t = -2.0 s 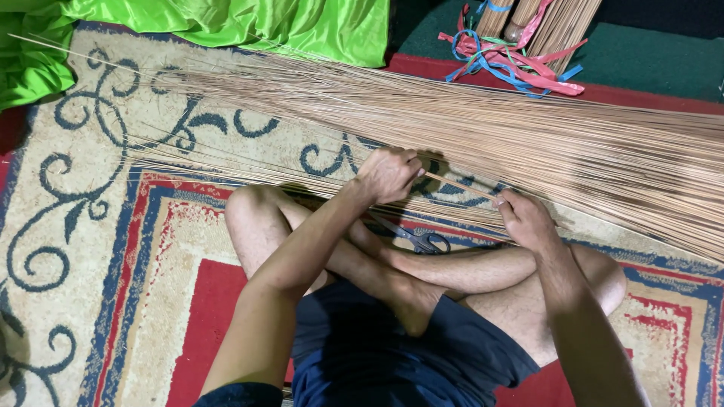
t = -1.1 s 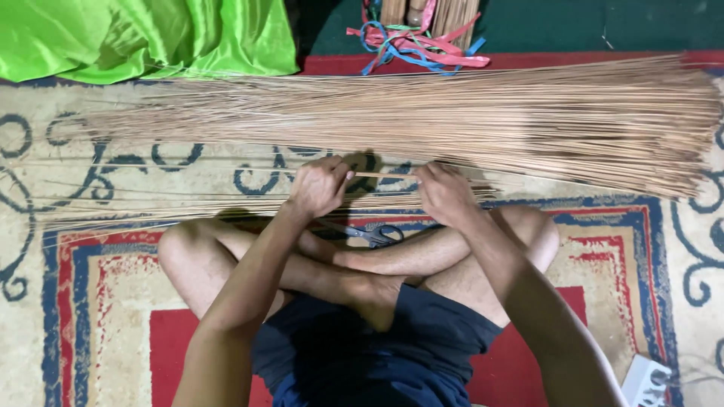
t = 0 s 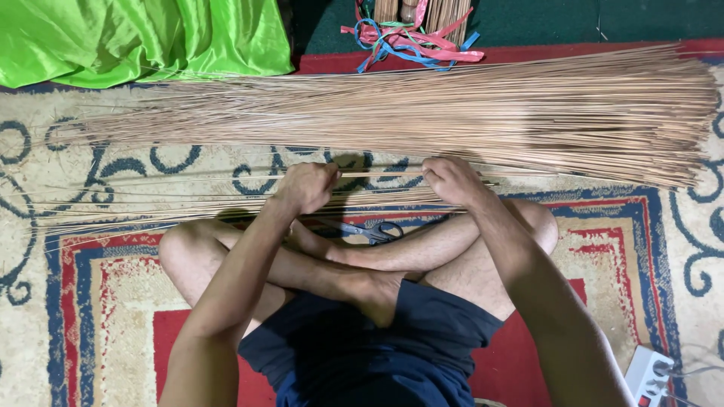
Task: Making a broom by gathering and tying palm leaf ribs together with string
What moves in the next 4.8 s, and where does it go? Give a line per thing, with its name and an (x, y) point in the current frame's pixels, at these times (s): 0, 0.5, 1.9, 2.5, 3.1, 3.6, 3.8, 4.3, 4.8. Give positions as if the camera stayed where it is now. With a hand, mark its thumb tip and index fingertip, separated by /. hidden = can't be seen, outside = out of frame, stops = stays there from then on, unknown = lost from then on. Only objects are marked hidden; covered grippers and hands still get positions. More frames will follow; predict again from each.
thin pair of palm ribs: (345, 174) (347, 175) (420, 177) (479, 192) (493, 194) stops
left hand: (330, 184)/(326, 184) (333, 184)/(328, 187) (333, 185)/(333, 179) (358, 190)/(356, 188) (295, 178)/(297, 178) (303, 175)/(304, 170) (313, 171)/(315, 160) (307, 162)/(306, 149) (312, 157)/(311, 149)
right hand: (427, 174)/(431, 181) (428, 177)/(429, 185) (432, 182)/(431, 186) (421, 189)/(419, 194) (450, 187)/(442, 193) (444, 191)/(441, 199) stops

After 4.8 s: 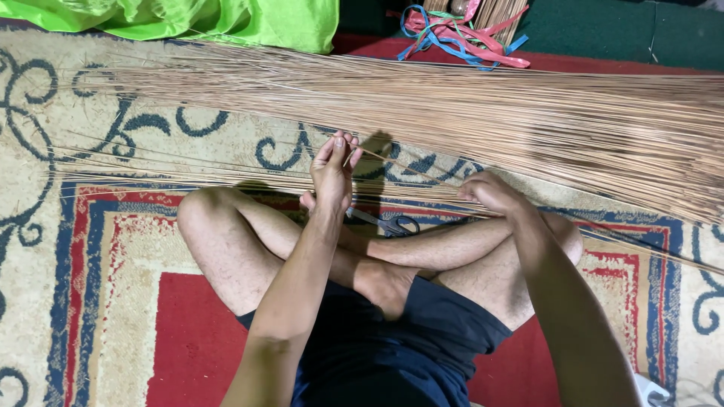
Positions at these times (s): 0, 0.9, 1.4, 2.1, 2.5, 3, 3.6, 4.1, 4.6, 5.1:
black-handled scissors: (386, 224) (387, 224) (385, 211) (424, 128) (406, 110) (392, 107) (389, 103) (388, 103) (360, 133) (349, 144)
thin pair of palm ribs: (520, 208) (518, 206) (513, 206) (460, 198) (448, 192) (446, 189) (445, 190) (445, 191) (448, 196) (442, 206)
left hand: (341, 140)/(341, 131) (344, 130)/(344, 124) (338, 128)/(339, 123) (342, 136)/(335, 126) (347, 135)/(342, 128) (350, 131)/(346, 126) (352, 131)/(348, 126) (353, 132)/(349, 127) (342, 157)/(340, 154) (343, 169)/(340, 168)
right hand: (466, 191)/(464, 201) (398, 226)/(402, 215) (398, 231)/(407, 221) (430, 160)/(454, 147) (411, 126)/(427, 129) (400, 128)/(430, 103) (395, 121)/(425, 111) (392, 122)/(421, 112) (379, 137)/(401, 130) (353, 149)/(370, 141)

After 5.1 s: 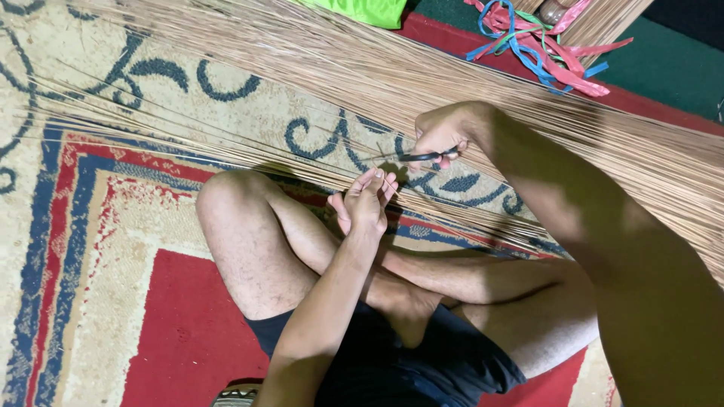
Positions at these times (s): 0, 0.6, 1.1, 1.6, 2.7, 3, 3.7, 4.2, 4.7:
black-handled scissors: (407, 158) (426, 176) (417, 224) (418, 231) stops
thin pair of palm ribs: (481, 237) (491, 236) (526, 228) (515, 232) (430, 183) (386, 165) (360, 179) (353, 176) (354, 178)
left hand: (380, 173)/(376, 170) (375, 173)/(371, 170) (375, 120)/(371, 116) (331, 122)/(328, 119) (402, 183)/(401, 182) (366, 164)/(365, 162) (396, 193)/(394, 193) (395, 191)/(393, 189) (377, 170)/(374, 167)
right hand: (414, 168)/(435, 164) (435, 197)/(454, 194) (430, 241)/(441, 228) (466, 226)/(478, 217) (458, 200)/(453, 200) (499, 217)/(496, 216) (506, 222)/(502, 223) (502, 225)/(496, 225) (506, 214)/(499, 209)

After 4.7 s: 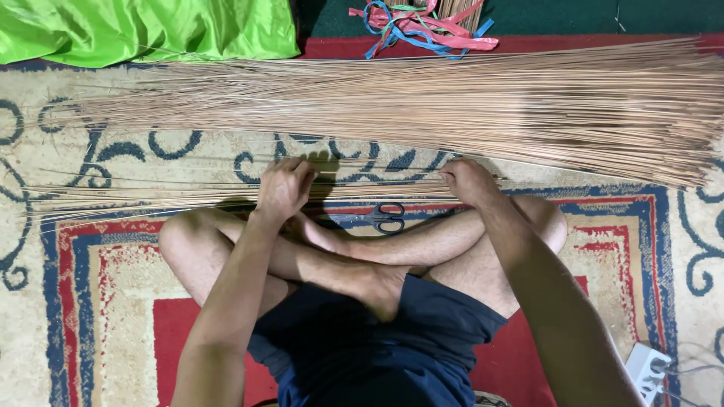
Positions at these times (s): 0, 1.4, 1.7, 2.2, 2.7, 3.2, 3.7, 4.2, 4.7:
thin pair of palm ribs: hidden hidden (361, 137) (347, 157) (336, 158) (327, 159) (279, 155) (267, 160) (259, 179)
left hand: (313, 174)/(310, 172) (324, 182)/(320, 184) (324, 183)/(321, 184) (335, 171)/(327, 171) (292, 168)/(290, 166) (305, 176)/(311, 167) (339, 174)/(342, 170) (342, 180)/(342, 176) (334, 185)/(333, 183)
right hand: (446, 176)/(441, 174) (386, 151)/(390, 150) (386, 152)/(388, 150) (370, 162)/(368, 159) (426, 165)/(422, 164) (420, 170)/(414, 168) (395, 170)/(385, 171) (399, 175)/(390, 184) (428, 178)/(415, 182)

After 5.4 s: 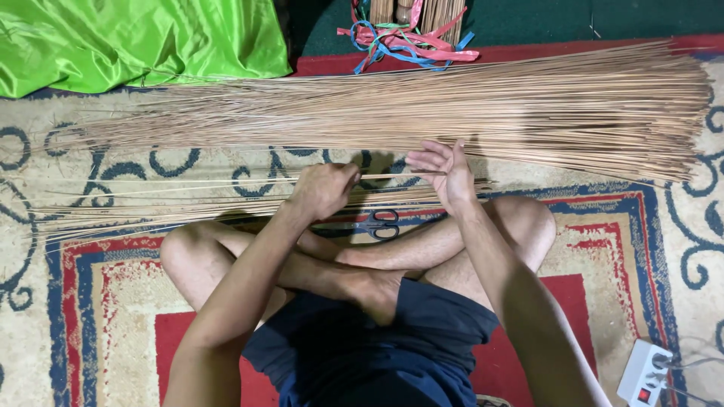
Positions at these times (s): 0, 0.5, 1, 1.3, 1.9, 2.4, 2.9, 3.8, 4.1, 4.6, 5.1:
thin pair of palm ribs: (255, 181) (257, 185) (259, 179) (272, 172) (295, 172) (368, 177) (412, 186) (427, 183) (446, 195) stops
left hand: (352, 181)/(349, 183) (352, 187)/(353, 189) (363, 190)/(367, 186) (332, 190)/(335, 180) (371, 187)/(374, 185) (342, 190)/(344, 186) (321, 199)/(319, 190) (312, 186)/(309, 186) (348, 202)/(344, 203) (336, 190)/(344, 199) (289, 169)/(294, 153)
right hand: (463, 142)/(422, 143) (478, 144)/(424, 145) (412, 189)/(405, 183) (453, 185)/(450, 185) (415, 186)/(413, 185) (431, 188)/(431, 192) (443, 186)/(441, 191) (439, 191)/(436, 197) (403, 198)/(397, 202) (407, 188)/(402, 193) (406, 189)/(403, 198)

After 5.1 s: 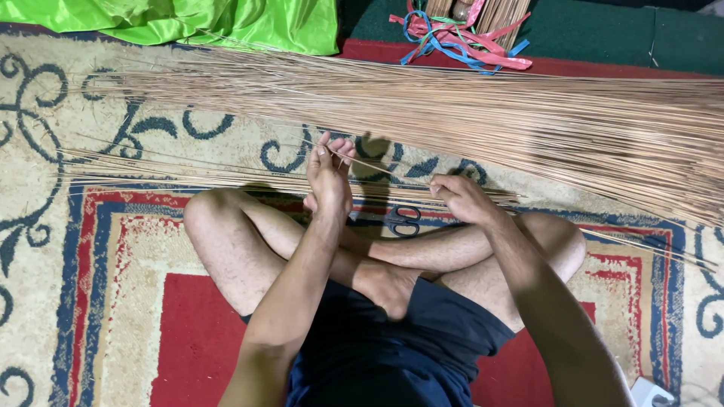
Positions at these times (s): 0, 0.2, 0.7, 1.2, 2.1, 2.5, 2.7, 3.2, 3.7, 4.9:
black-handled scissors: (393, 219) (393, 219) (393, 219) (395, 221) (419, 191) (389, 160) (391, 156) (387, 152) (385, 150) (362, 158)
thin pair of palm ribs: (481, 200) (478, 199) (477, 202) (477, 211) (445, 220) (430, 212) (426, 219) (420, 216) (418, 216) (426, 225)
left hand: (320, 150)/(328, 134) (314, 149)/(318, 133) (318, 146)/(317, 131) (314, 146)/(317, 135) (318, 149)/(314, 136) (321, 149)/(318, 145) (331, 149)/(328, 144) (334, 150)/(331, 144) (336, 150)/(334, 145) (346, 174)/(345, 172)
right hand: (435, 188)/(429, 197) (436, 189)/(429, 199) (438, 191)/(437, 205) (406, 225)/(409, 222) (436, 211)/(429, 203) (387, 181)/(404, 174) (396, 180)/(411, 174) (397, 170)/(415, 167) (395, 169)/(413, 166) (373, 173)/(395, 164)

